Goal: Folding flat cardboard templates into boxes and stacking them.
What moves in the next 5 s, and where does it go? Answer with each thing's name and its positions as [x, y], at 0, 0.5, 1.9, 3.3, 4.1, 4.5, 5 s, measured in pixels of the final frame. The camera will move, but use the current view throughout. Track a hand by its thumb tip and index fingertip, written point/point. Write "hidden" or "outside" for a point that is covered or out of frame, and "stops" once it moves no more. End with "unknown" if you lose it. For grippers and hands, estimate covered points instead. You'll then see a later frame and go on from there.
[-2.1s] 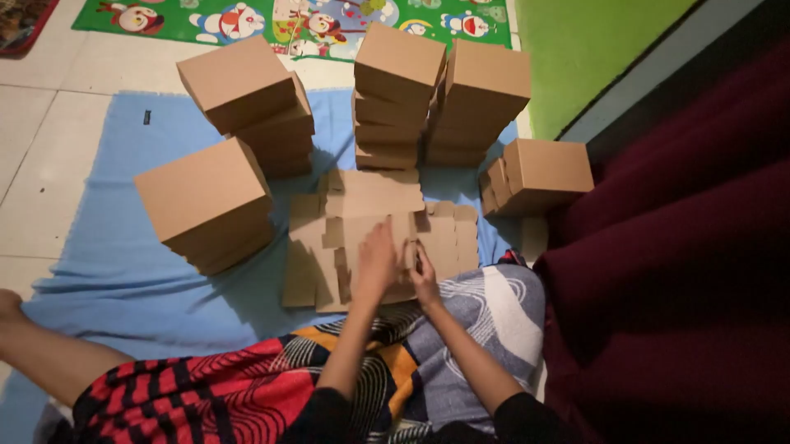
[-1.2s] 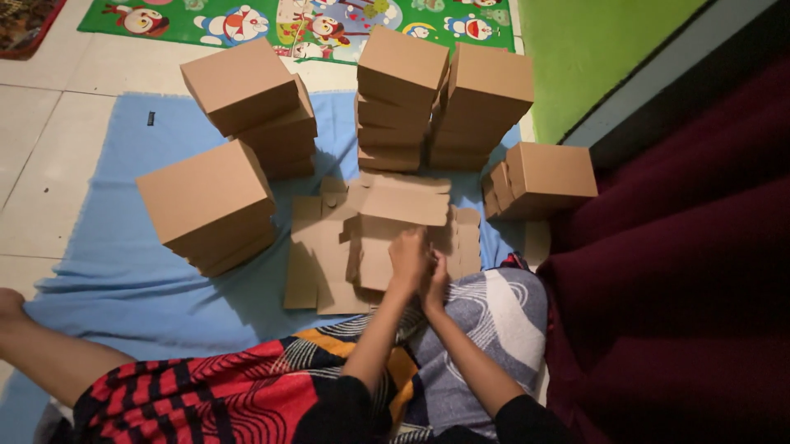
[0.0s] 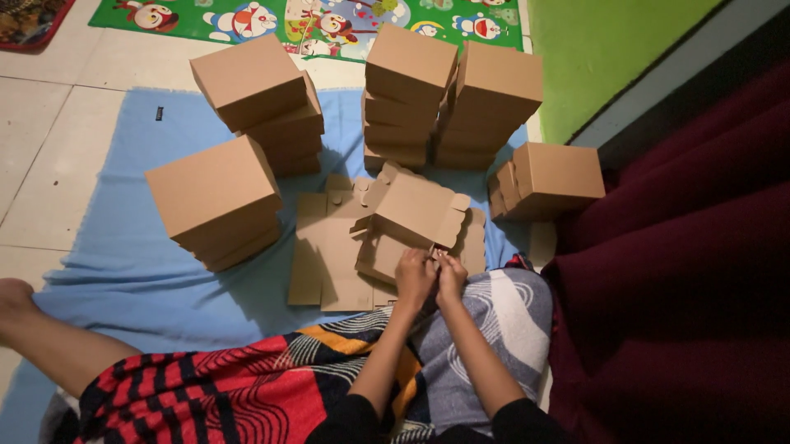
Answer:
brown cardboard box template with scalloped lid: [410, 231] [411, 229] [404, 232] [416, 242] [424, 240] [429, 239] [408, 243]
left hand: [428, 263]/[429, 260] [428, 265]/[432, 263] [428, 271]/[430, 266] [379, 266]/[377, 257] [386, 288]/[387, 266] [386, 289]/[388, 264] [378, 279]/[376, 268]
right hand: [438, 252]/[439, 251] [436, 253]/[437, 252] [431, 252]/[433, 256] [464, 250]/[465, 242] [387, 238]/[385, 238] [402, 225]/[404, 220] [387, 264]/[385, 260]

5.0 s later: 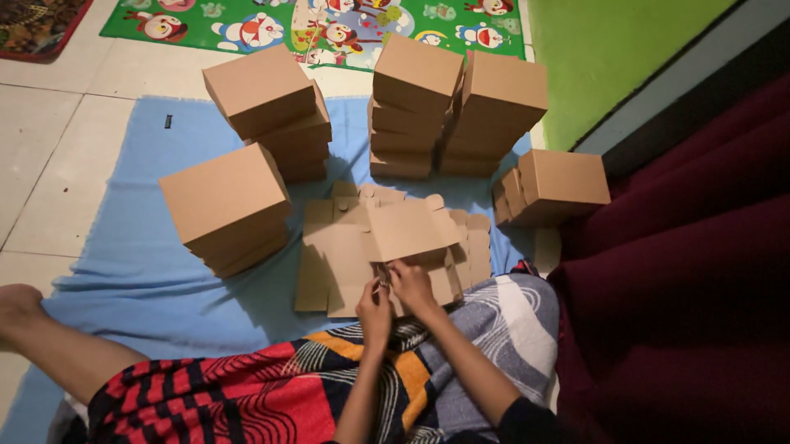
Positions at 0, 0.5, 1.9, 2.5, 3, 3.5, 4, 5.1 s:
brown cardboard box template with scalloped lid: [413, 253] [411, 256] [410, 256] [411, 256] [409, 259] [402, 244] [393, 263] [391, 258]
left hand: [383, 289]/[381, 277] [371, 288]/[373, 285] [375, 288]/[373, 283] [383, 285]/[379, 282] [380, 285]/[380, 284] [370, 251]/[365, 244] [424, 266]/[415, 263] [428, 275]/[428, 263]
right hand: [391, 274]/[390, 269] [394, 285]/[387, 279] [388, 290]/[389, 275] [393, 301]/[385, 289] [445, 238]/[460, 232] [455, 233]/[459, 226] [435, 267]/[428, 264] [435, 262]/[435, 258]

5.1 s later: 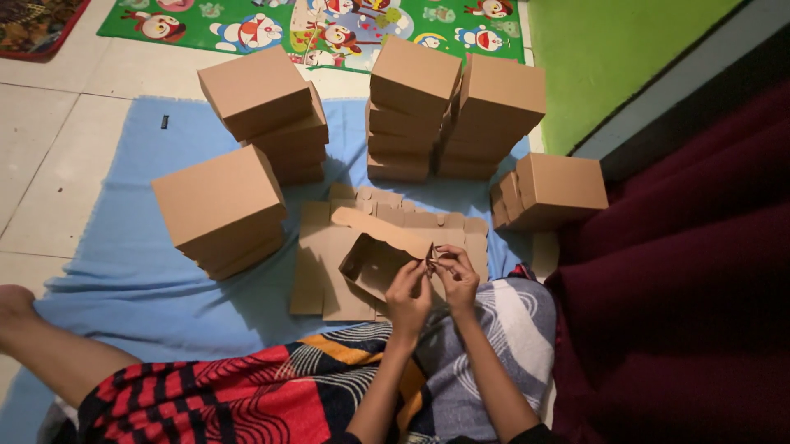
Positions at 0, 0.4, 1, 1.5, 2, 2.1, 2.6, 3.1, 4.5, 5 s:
brown cardboard box template with scalloped lid: [389, 259] [389, 256] [391, 254] [410, 257] [412, 257] [416, 257] [423, 258] stops
left hand: [425, 276]/[426, 264] [431, 280]/[425, 262] [410, 273]/[409, 261] [372, 261]/[367, 244] [371, 258]/[374, 248] [375, 257]/[379, 250] [380, 257]/[384, 253] [388, 262]/[391, 258] [392, 270]/[392, 266] [391, 279]/[391, 272]
right hand: [432, 263]/[432, 260] [436, 266]/[433, 269] [435, 261]/[443, 255] [454, 235]/[462, 229] [405, 264]/[404, 259] [395, 261]/[391, 262] [400, 267]/[403, 270] [406, 262]/[410, 258] [405, 273]/[407, 268] [397, 275]/[404, 264]

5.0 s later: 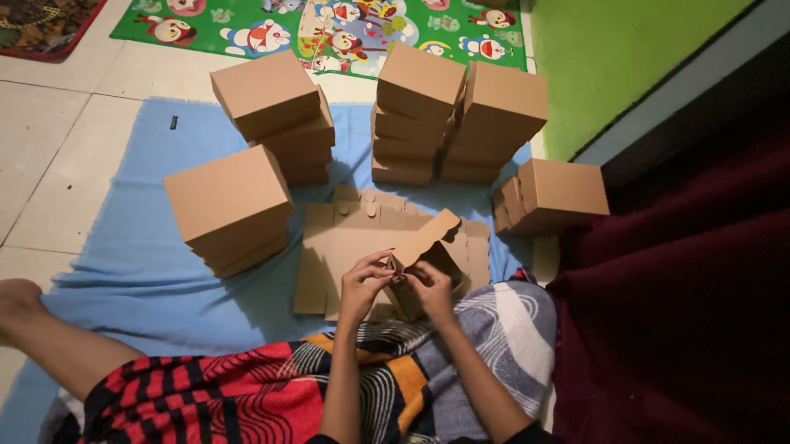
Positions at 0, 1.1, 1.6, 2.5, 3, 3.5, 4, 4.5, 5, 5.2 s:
brown cardboard box template with scalloped lid: [427, 259] [418, 265] [414, 262] [407, 260] [412, 256] [453, 212] [587, 185] [585, 176] [573, 169] [577, 169]
left hand: [395, 280]/[395, 273] [376, 262]/[375, 241] [378, 284]/[383, 253] [388, 285]/[374, 263] [384, 297]/[378, 269] [347, 293]/[332, 311] [349, 289]/[324, 308] [346, 294]/[320, 306] stops
right hand: [400, 276]/[407, 265] [458, 255]/[453, 229] [458, 282]/[439, 249] [438, 275]/[445, 254] [441, 264]/[447, 250] [503, 234]/[496, 229] [628, 194]/[631, 210] [625, 180]/[623, 187] [619, 174]/[620, 184] [604, 222]/[607, 225]

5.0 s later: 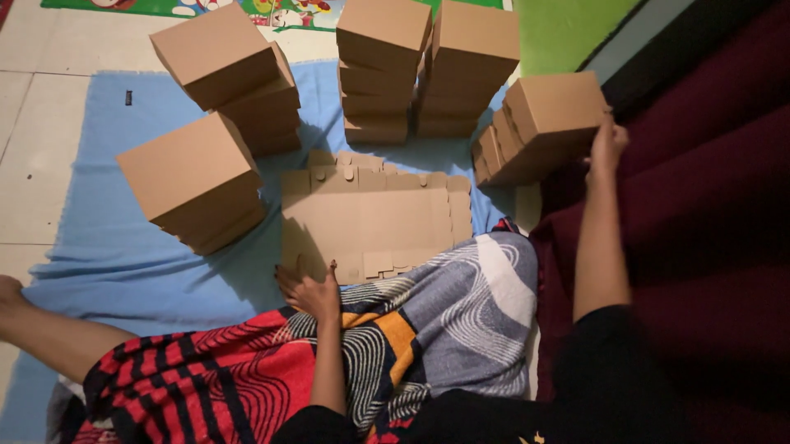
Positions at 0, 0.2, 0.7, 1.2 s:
left hand: [336, 259]/[309, 274] [338, 262]/[309, 274] [339, 265]/[313, 278] [321, 272]/[304, 267]
right hand: [606, 111]/[607, 122] [591, 163]/[595, 166] [563, 197]/[595, 189] [388, 277]/[391, 238]

